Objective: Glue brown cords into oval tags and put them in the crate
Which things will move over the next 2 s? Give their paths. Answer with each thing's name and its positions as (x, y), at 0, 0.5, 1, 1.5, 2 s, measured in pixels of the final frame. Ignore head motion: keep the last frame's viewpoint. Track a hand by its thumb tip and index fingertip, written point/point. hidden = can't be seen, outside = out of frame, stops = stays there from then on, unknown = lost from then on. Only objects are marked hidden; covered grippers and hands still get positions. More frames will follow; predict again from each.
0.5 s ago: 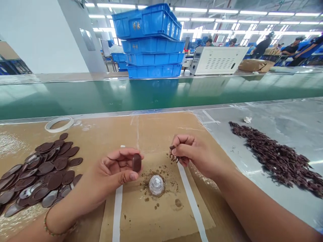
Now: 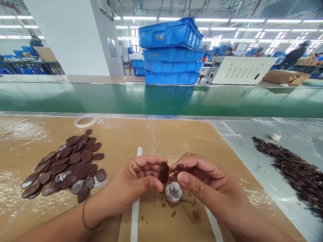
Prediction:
brown oval tag: (164, 173) (164, 174) (163, 173) (156, 170) (147, 172)
short brown cord: (176, 172) (172, 172) (172, 175) (164, 171) (153, 169)
left hand: (168, 184)/(168, 162) (169, 185)/(169, 164) (171, 184)/(168, 165) (164, 177)/(161, 166) (157, 173)/(147, 167)
right hand: (177, 175)/(176, 174) (173, 174)/(171, 177) (172, 178)/(167, 184) (161, 172)/(164, 185) (149, 171)/(161, 183)

